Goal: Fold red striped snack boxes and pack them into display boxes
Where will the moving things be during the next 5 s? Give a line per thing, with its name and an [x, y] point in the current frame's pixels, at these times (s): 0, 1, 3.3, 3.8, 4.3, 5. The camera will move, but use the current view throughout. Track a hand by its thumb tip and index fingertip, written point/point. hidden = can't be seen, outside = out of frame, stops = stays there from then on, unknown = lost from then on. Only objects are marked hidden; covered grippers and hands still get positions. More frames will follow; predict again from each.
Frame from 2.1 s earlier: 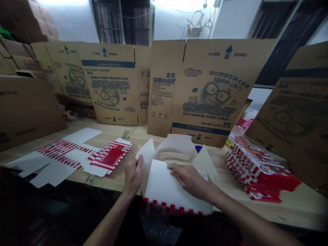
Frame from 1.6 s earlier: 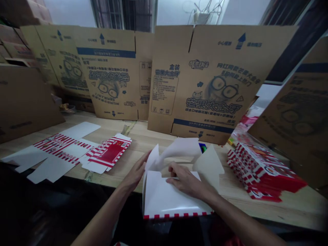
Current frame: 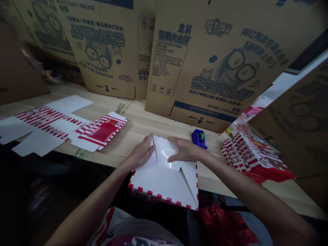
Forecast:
red striped display box with white lid: [167, 174] [207, 173] [166, 126] stops
stack of red striped snack boxes: [256, 154] hidden hidden [256, 151] [198, 168] [164, 162]

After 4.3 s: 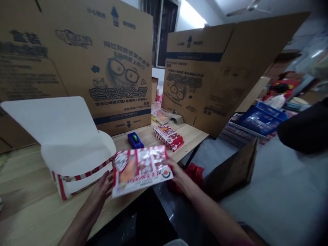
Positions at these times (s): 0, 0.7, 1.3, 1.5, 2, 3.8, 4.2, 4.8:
red striped display box with white lid: [79, 163] [79, 163] [79, 163] [79, 163] [79, 163] [80, 157] [79, 156] [77, 154]
stack of red striped snack boxes: [142, 169] [104, 199] [94, 207] [93, 206] [87, 201] hidden hidden [78, 159]
left hand: [110, 177]/[111, 172] [88, 232]/[70, 204] [87, 231]/[68, 201] [82, 235]/[60, 204] outside/[35, 214] [61, 170]/[85, 162] [67, 170]/[85, 173] outside

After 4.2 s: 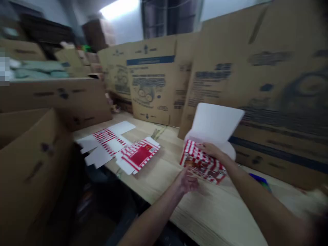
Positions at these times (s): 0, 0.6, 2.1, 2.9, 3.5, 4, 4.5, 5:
red striped snack box: [139, 154] [137, 154] [183, 213] [185, 230] outside outside outside outside
left hand: [191, 162]/[195, 172] [150, 159]/[137, 144] [182, 208]/[176, 191] [176, 216]/[179, 209] [173, 201]/[171, 207] [174, 207]/[170, 211] [177, 208]/[173, 207] [177, 210]/[174, 210]

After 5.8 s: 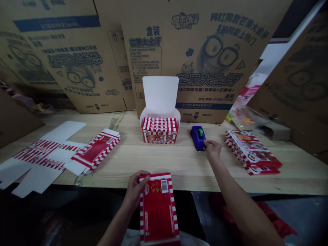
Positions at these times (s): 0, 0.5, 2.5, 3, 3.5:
red striped snack box: [158, 208] [160, 206] [149, 167] stops
left hand: [152, 175]/[149, 175] [152, 172]/[150, 172] [78, 173]/[77, 175] [77, 202]/[79, 202] unknown

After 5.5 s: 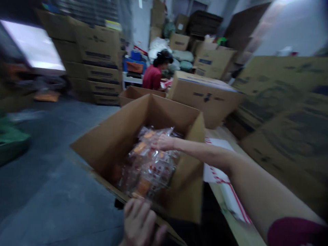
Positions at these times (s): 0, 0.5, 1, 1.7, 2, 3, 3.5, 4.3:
bunch of clear snack packets: [154, 145] outside hidden hidden hidden hidden hidden hidden

